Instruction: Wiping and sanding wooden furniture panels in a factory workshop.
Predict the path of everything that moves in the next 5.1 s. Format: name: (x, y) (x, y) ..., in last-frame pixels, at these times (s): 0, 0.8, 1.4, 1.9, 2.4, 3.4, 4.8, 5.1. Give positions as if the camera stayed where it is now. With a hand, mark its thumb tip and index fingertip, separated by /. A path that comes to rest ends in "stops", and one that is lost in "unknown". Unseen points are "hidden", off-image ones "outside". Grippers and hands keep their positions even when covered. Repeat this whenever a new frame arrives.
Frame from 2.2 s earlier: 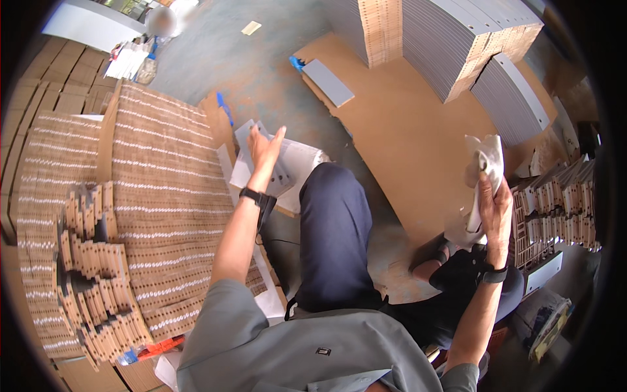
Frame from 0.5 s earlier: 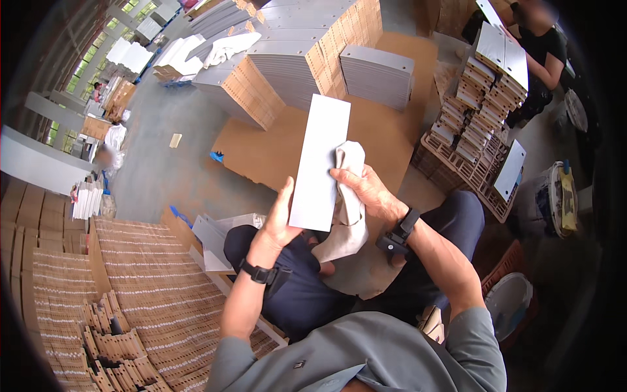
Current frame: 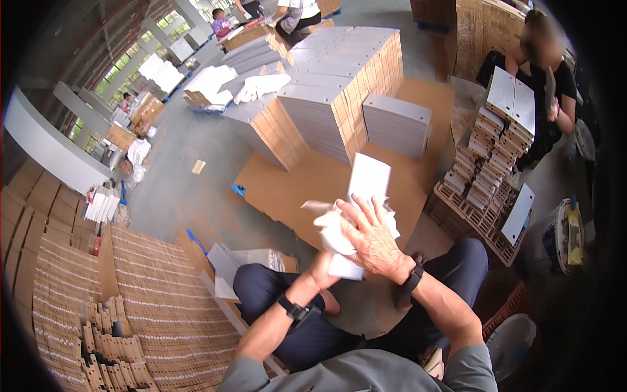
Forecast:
grey wooden panel with two holes: (361, 211) (329, 207) (314, 211) (309, 210) (329, 221) (333, 221) (351, 240) (359, 263)
white wiping cloth: (341, 227) (328, 210) (345, 255) (375, 220) (361, 249) (374, 201) (342, 303) (359, 212)
left hand: (330, 231)/(357, 233) (306, 229)/(336, 227) (286, 228)/(321, 222) (288, 225)/(323, 219) (327, 238)/(320, 225) (310, 227)/(342, 225) (324, 246)/(357, 251) (329, 264)/(362, 271)
right hand: (347, 247)/(340, 214) (337, 239)/(333, 209) (342, 271)/(342, 255) (373, 204)/(374, 209) (353, 220)/(353, 222) (369, 201)/(364, 194) (341, 314)/(339, 301) (366, 233)/(369, 220)

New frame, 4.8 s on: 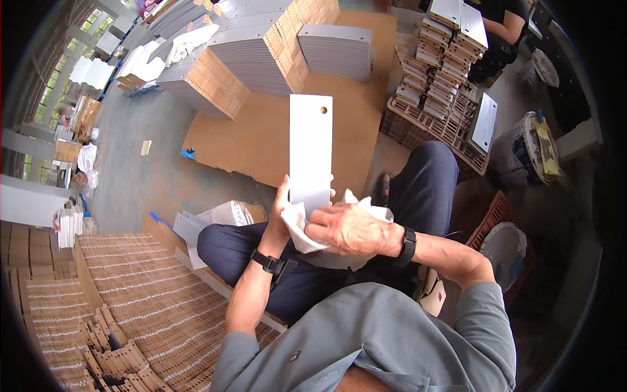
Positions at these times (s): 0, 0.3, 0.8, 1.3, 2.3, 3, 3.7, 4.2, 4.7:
grey wooden panel with two holes: (311, 162) (324, 183) (330, 182) (419, 221) (416, 222) stops
white wiping cloth: (318, 233) (311, 126) (391, 243) (412, 280) stops
blue sanding block: hidden hidden hidden hidden (506, 210) (489, 194) (489, 189) (488, 187) (487, 182)
left hand: (283, 175)/(320, 174) (293, 192)/(330, 194) (293, 196)/(339, 202) (390, 218)/(412, 237) (389, 224)/(409, 244) (385, 222)/(408, 242) (385, 221)/(407, 241) (385, 220)/(408, 240) (384, 218)/(407, 236)
right hand: (320, 244)/(315, 230) (324, 147)/(323, 131) (387, 239)/(386, 230) (489, 255)/(497, 250) (501, 218)/(511, 204) (479, 202)/(493, 192) (479, 196)/(491, 192) (479, 193)/(491, 189) (477, 189)/(490, 186)

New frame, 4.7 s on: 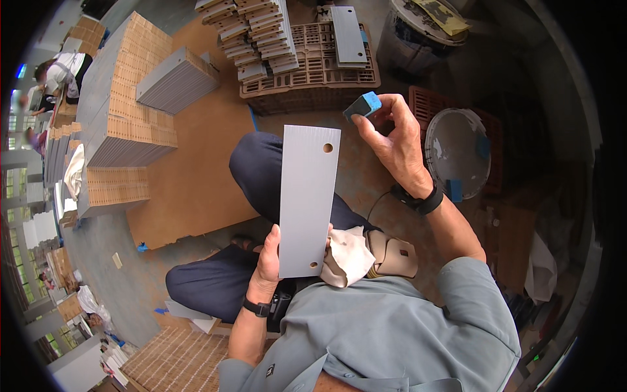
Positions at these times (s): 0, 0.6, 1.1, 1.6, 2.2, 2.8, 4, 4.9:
grey wooden panel with two holes: (308, 201) (297, 201) (302, 196) (277, 205) (187, 324) (196, 306) (145, 267) (155, 311)
white wiping cloth: (347, 256) (347, 256) (347, 256) (343, 248) (156, 207) (191, 294) (172, 179) (130, 173)
blue sanding block: (362, 107) (451, 131) hidden hidden hidden hidden hidden hidden
small stack of grey panels: (187, 311) (187, 311) (187, 311) (187, 311) (187, 311) (187, 311) (132, 259) (141, 304)
left hand: (271, 225)/(317, 217) (265, 223)/(309, 216) (287, 231)/(315, 220) (278, 230)/(287, 202) (188, 327)/(190, 325) (205, 312)/(207, 309) (148, 272)/(154, 250) (153, 316)/(162, 299)
right hand: (356, 123)/(371, 107) (449, 133)/(455, 128) (457, 154)/(463, 149) (350, 259)/(325, 215) (151, 174)/(152, 173) (184, 281)/(184, 279) (176, 167)/(177, 164) (128, 167)/(138, 159)

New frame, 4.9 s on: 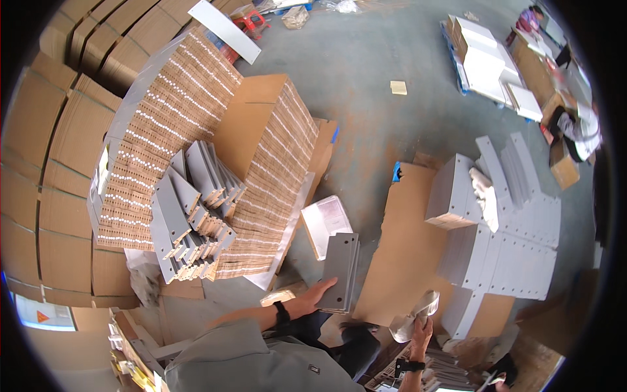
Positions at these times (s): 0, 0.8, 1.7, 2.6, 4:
grey wooden panel with two holes: (339, 270) (270, 222) (297, 155) (309, 161) (302, 181)
white wiping cloth: (416, 316) (284, 107) (289, 57) (271, 59) (278, 68)
small stack of grey panels: (348, 273) (282, 220) (303, 149) (315, 156) (307, 175)
left hand: (336, 280)/(344, 284) (270, 226)/(287, 231) (296, 152)/(308, 165) (307, 159)/(316, 173) (301, 178)/(313, 190)
right hand: (419, 319)/(423, 313) (296, 126)/(298, 107) (296, 61)/(285, 55) (279, 67)/(268, 64) (282, 61)/(276, 59)

